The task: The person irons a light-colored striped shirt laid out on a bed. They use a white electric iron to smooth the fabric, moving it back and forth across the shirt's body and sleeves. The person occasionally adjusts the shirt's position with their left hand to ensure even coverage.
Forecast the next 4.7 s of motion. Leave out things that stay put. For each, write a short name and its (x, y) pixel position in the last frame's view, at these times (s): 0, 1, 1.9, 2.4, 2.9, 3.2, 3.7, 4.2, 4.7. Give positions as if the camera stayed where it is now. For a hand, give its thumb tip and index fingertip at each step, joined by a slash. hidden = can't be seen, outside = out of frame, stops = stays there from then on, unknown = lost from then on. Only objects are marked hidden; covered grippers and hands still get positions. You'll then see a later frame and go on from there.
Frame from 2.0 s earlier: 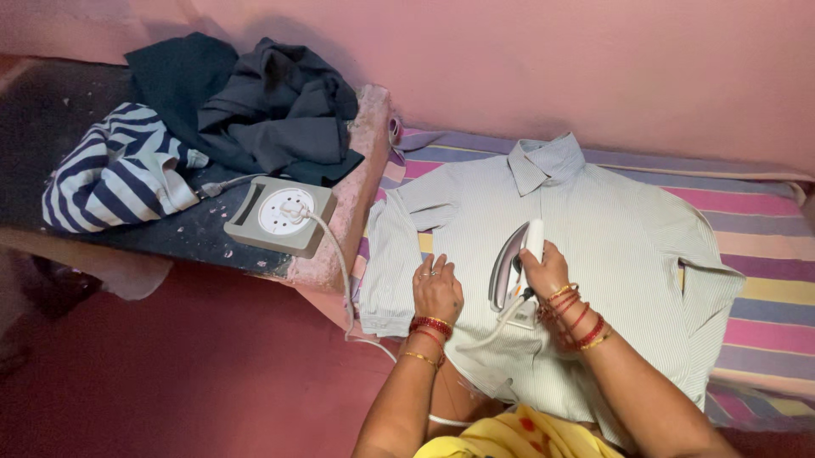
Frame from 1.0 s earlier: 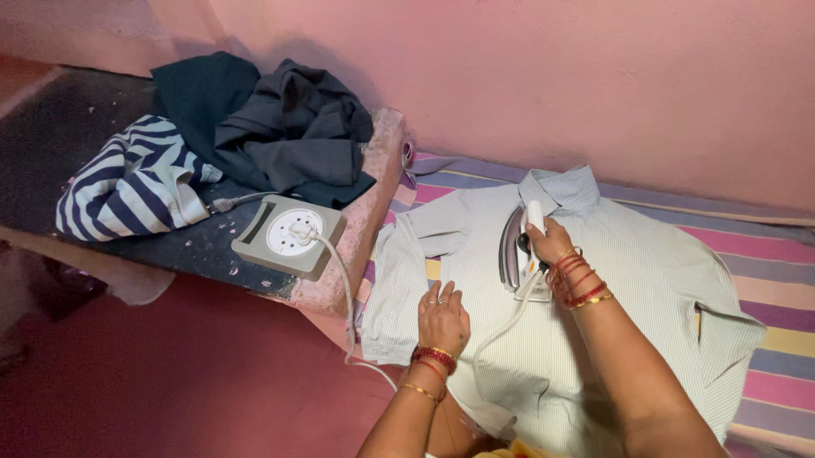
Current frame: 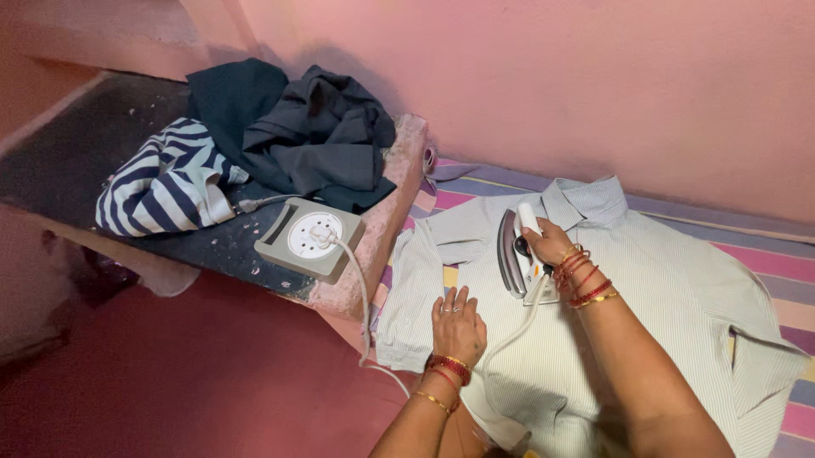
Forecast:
white and chrome electric iron: (523, 253) (504, 339) outside outside outside outside outside stops
light pinstriped collared shirt: (591, 323) (591, 323) (591, 323) (591, 323) (591, 323) (591, 323) (591, 323) (571, 330) (568, 345)
left hand: (477, 318)/(472, 301) (465, 306)/(447, 279) (455, 303)/(455, 297) (466, 305)/(467, 301) (463, 309)/(466, 306) (463, 307)/(463, 305) (460, 304)/(453, 282) (452, 290)/(438, 275) (454, 269)/(445, 268)
right hand: (523, 229)/(524, 228) (501, 311)/(496, 292) (747, 403)/(745, 386) outside outside outside outside (690, 342)/(700, 337) (694, 328)/(694, 332)

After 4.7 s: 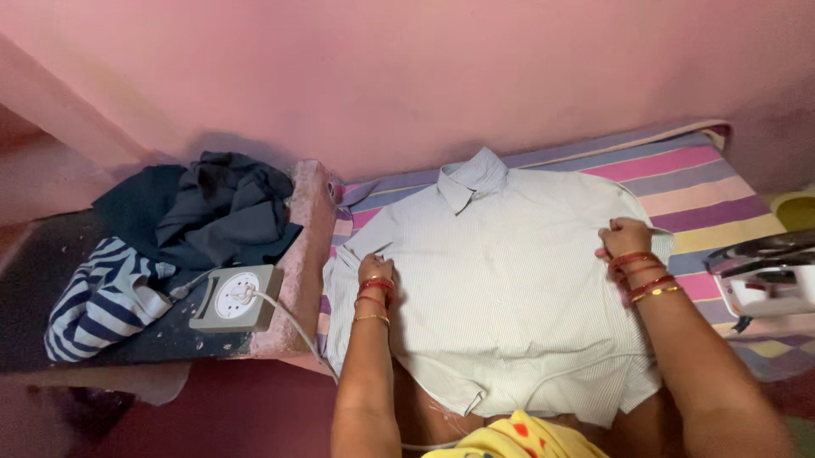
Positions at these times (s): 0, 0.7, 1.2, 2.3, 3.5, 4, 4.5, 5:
white and chrome electric iron: (768, 277) (768, 277) (768, 277) (768, 277) (768, 277) (784, 255) (751, 278) (655, 292)
light pinstriped collared shirt: (497, 286) (492, 248) stops
left hand: (390, 259)/(383, 262) (376, 186)/(373, 188) (424, 230)/(408, 204) (451, 318)/(442, 285) (499, 378)/(507, 353) (503, 377)/(508, 360) (553, 341)/(564, 301) (578, 397)/(594, 375)
right hand: (600, 230)/(604, 233) (591, 147)/(594, 154) (541, 213)/(563, 178) (564, 322)/(567, 286) (574, 352)/(571, 330) (761, 256)/outside (749, 260)/(773, 261) (670, 261)/(673, 256)

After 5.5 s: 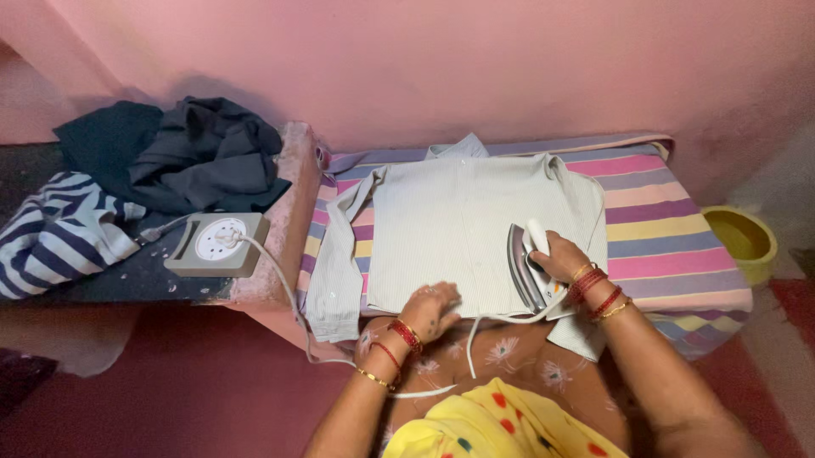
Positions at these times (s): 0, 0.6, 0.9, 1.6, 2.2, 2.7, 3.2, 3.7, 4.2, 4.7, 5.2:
white and chrome electric iron: (534, 266) (528, 246) (509, 252) (499, 234) (521, 235) (539, 226) (559, 204) (585, 250) (552, 247) (508, 227) (501, 221)
left hand: (457, 316)/(458, 295) (424, 304)/(403, 273) (430, 309)/(404, 272) (430, 313)/(404, 272) (434, 307)/(407, 268) (434, 307)/(406, 268) (436, 303)/(410, 264) (440, 311)/(413, 271) (434, 306)/(409, 269) stops
right hand: (532, 255)/(543, 243) (541, 239)/(556, 230) (524, 244)/(536, 235) (510, 226)/(522, 217) (528, 228)/(545, 224) (547, 221)/(566, 219) (566, 195)/(584, 193) (593, 244)/(614, 241) (561, 244)/(560, 225) (519, 223)/(513, 202) (511, 215)/(510, 194)

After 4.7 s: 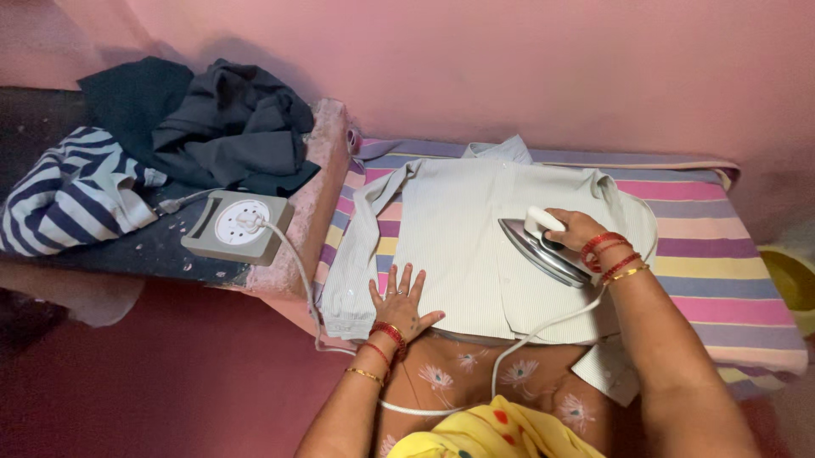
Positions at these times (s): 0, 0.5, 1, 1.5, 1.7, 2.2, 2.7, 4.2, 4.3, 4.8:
white and chrome electric iron: (542, 247) (535, 238) (544, 239) (531, 242) (544, 260) (535, 270) (533, 277) (523, 311) (509, 313) (474, 322)
left hand: (444, 316)/(420, 272) (445, 317)/(420, 272) (443, 320)/(419, 275) (442, 318)/(417, 273) (442, 317)/(417, 271) (441, 315)/(418, 270) (442, 318)/(419, 272) (427, 308)/(418, 286) (412, 291)/(403, 274) (400, 299)/(385, 290)
right hand: (546, 235)/(541, 211) (538, 225)/(539, 202) (545, 225)/(550, 202) (535, 234)/(532, 211) (550, 251)/(548, 226) (542, 264)/(537, 238) (541, 272)/(534, 246) (529, 307)/(522, 277) (516, 308)/(510, 279) (486, 303)/(486, 303)

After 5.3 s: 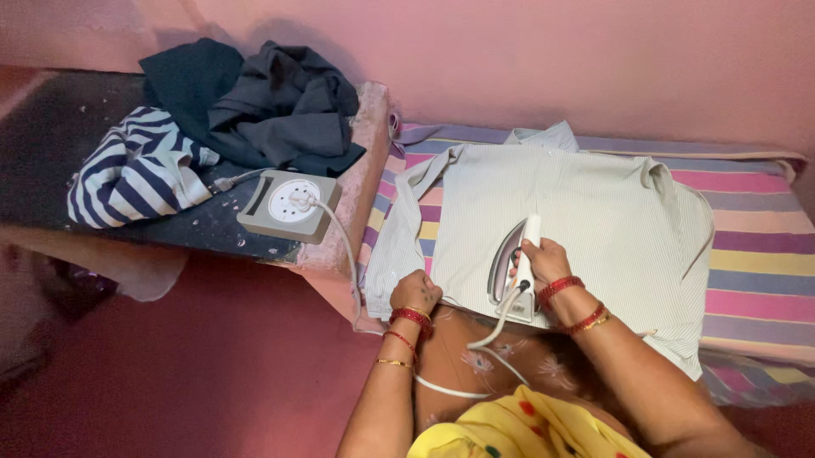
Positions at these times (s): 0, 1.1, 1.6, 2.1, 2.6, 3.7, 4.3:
white and chrome electric iron: (516, 268) (516, 227) (508, 216) (489, 218) (476, 206) (463, 216) (484, 236)
left hand: (433, 290)/(429, 289) (428, 279)/(422, 286) stops
right hand: (523, 239)/(521, 244) (517, 204)/(523, 197) (506, 193)/(516, 181) (486, 198)/(486, 187) (474, 185)/(476, 177) (458, 195)/(459, 184) (480, 219)/(482, 201)

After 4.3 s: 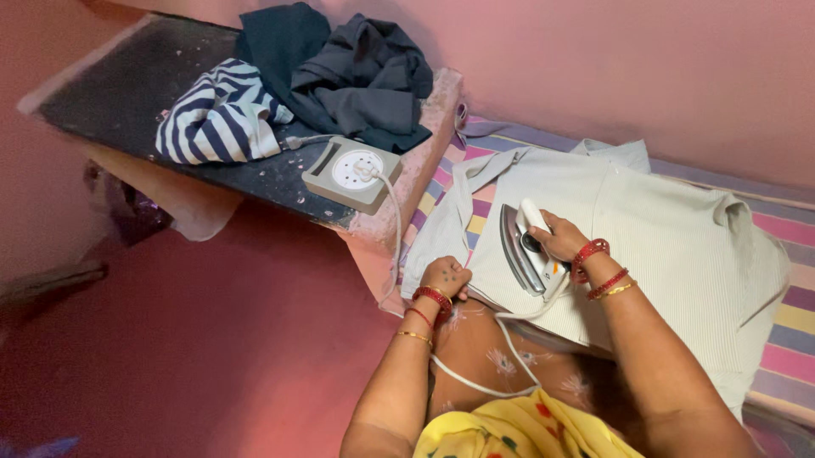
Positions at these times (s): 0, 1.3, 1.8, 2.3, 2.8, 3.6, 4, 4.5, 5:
white and chrome electric iron: (530, 248) (513, 291) (511, 295) (508, 298) (536, 304) (512, 309) (514, 291) (509, 235) (506, 229)
left hand: (467, 274)/(462, 278) (445, 246)/(449, 262) (445, 246)/(448, 263) (449, 249)/(449, 267) (469, 284)/(469, 280) (459, 253)/(457, 252) (469, 286)/(476, 276) (462, 283)/(467, 281) (454, 287)/(461, 285)
right hand: (531, 230)/(535, 213) (511, 277)/(500, 253) (506, 283)/(500, 254) (506, 284)/(502, 257) (539, 293)/(530, 267) (507, 289)/(513, 263) (513, 270)/(523, 261) (508, 211)/(521, 209) (504, 205)/(517, 203)

